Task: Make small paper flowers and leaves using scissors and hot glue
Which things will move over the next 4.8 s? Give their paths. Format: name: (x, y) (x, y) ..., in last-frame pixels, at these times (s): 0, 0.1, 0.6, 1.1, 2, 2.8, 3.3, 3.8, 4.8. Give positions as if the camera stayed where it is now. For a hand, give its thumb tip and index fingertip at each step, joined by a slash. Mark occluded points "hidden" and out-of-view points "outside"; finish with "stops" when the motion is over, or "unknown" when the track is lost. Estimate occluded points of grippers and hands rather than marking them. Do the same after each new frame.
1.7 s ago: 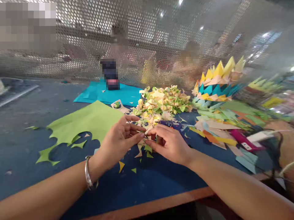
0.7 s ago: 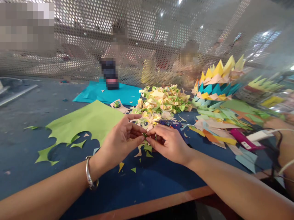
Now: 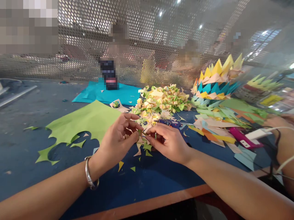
small green paper leaf: (142, 133) (142, 133) (142, 132) (137, 125) (135, 122) (142, 131) (142, 134) (142, 135) (142, 138)
blue hot glue gun: (171, 124) (171, 124) (171, 124) (169, 123) (187, 118) (180, 125) (174, 133) (173, 136) (173, 136)
left hand: (141, 130)/(138, 120) (140, 130)/(139, 120) (140, 133)/(138, 124) (134, 125)/(128, 122) (133, 122)/(130, 120) (138, 132)/(136, 130) (138, 133)/(138, 133) (138, 135)/(138, 135) (140, 136)/(140, 137)
right hand: (147, 137)/(147, 138) (148, 136)/(147, 139) (150, 135)/(148, 137) (170, 129)/(173, 132) (191, 121)/(192, 129) (178, 135)/(179, 139) (171, 145)/(175, 151) stops

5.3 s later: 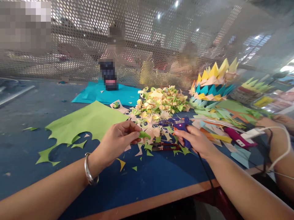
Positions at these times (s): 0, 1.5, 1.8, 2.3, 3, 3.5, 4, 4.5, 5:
small green paper leaf: (145, 135) (145, 134) (144, 132) (145, 132) (144, 147) (141, 151) stops
blue hot glue gun: (179, 125) (172, 126) (172, 126) (172, 126) (172, 126) (172, 126) (172, 126) (172, 126) hidden
red-handled scissors: (165, 147) (165, 147) (165, 147) (165, 147) (165, 147) (165, 147) (165, 147) (160, 150) (168, 147)
pale yellow paper strip: hidden hidden hidden hidden (108, 156) (108, 156) (108, 156) (114, 152) (121, 149)
round brown disc: hidden hidden hidden hidden (122, 141) (122, 141) (122, 141) (124, 135) (127, 133)
left hand: (142, 133)/(141, 133) (145, 135)/(143, 136) (144, 133)/(141, 136) (144, 134)/(141, 134) (137, 126)/(136, 126) (121, 122)/(122, 122) (119, 135)/(115, 137) (125, 140)/(120, 138) unknown
right hand: (173, 130)/(182, 142) (149, 137)/(154, 142) (147, 140)/(149, 142) (148, 139)/(150, 143) (149, 153)/(153, 155) (153, 147)/(153, 149) (158, 149)/(160, 147) (160, 153)/(165, 149) (160, 144)/(168, 143)

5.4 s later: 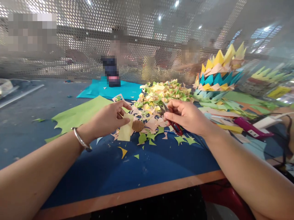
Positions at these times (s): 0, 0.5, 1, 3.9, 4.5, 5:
red-handled scissors: (172, 120) (164, 112) (164, 110) (161, 119) stops
large green paper sheet: (83, 114) (83, 114) (83, 114) (69, 108) (63, 109) (63, 109)
left hand: (130, 118)/(131, 111) (152, 125)/(146, 122) (147, 114)/(145, 110) (80, 97)/(55, 87) (118, 113)/(122, 103) (119, 110)/(118, 100)
right hand: (163, 115)/(171, 117) (160, 115)/(168, 115) (160, 116)/(164, 113) (156, 125)/(158, 122) stops

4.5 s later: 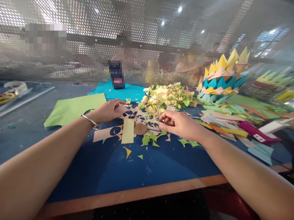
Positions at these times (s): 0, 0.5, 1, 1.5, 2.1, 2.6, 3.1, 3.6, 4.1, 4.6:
red-handled scissors: (163, 122) (163, 122) (163, 122) (161, 119) (158, 118) (163, 111) (165, 109) (162, 112) (162, 111) (167, 107)
peach paper scrap with cutouts: (129, 112) (128, 110) (127, 111) hidden hidden (138, 115) (139, 112) (146, 116) (147, 115) (151, 112)
left hand: (123, 114)/(126, 105) (124, 112)/(123, 102) (120, 108)/(120, 103) (163, 122)/(159, 130) (156, 115)/(151, 130) (132, 113)/(134, 107) (138, 106)/(139, 104) (148, 111)/(148, 109) (152, 112)/(150, 112) (143, 113)/(154, 112)
right hand: (159, 127)/(161, 124) (160, 127)/(161, 124) (159, 127)/(161, 124) (155, 125)/(157, 120) (152, 125)/(154, 117) (159, 116)/(161, 111) (161, 114)/(163, 109) (156, 119)/(160, 111) (158, 120)/(161, 111) (161, 112)/(164, 106)

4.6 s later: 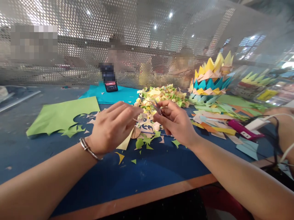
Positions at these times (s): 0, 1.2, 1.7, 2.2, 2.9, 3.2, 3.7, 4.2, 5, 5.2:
red-handled scissors: (158, 110) (158, 111) (155, 113) (150, 116) stops
peach paper scrap with cutouts: (142, 116) (142, 115) (135, 117) (136, 111) stops
left hand: (135, 117)/(145, 115) (141, 114)/(146, 117) (147, 120)/(144, 123) (140, 113)/(138, 115) (141, 112)/(137, 116) (141, 111)/(137, 115) (142, 111)/(137, 115) (144, 112)/(137, 116) stops
right hand: (152, 115)/(156, 109) (150, 121)/(156, 109) (148, 123)/(152, 112) (146, 125)/(149, 119) (147, 123)/(149, 121) (148, 123)/(149, 121) (149, 123)/(150, 122) stops

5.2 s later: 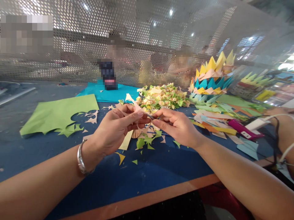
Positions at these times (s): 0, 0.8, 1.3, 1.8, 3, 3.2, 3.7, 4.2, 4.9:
peach paper scrap with cutouts: (137, 108) (136, 110) (136, 111) (137, 112) (139, 116) (140, 117) (143, 119) (147, 125) (148, 128)
left hand: (147, 112)/(139, 115) (148, 113)/(139, 118) (148, 116)/(140, 120) (149, 118)/(141, 122) (152, 124)/(147, 128) (152, 123)/(148, 128) (151, 121)/(149, 129) (151, 123)/(149, 131) (152, 124)/(150, 133)
right hand: (151, 123)/(152, 123) (151, 123)/(152, 124) (151, 124)/(153, 125) (152, 124)/(153, 126) (151, 126)/(153, 128) stops

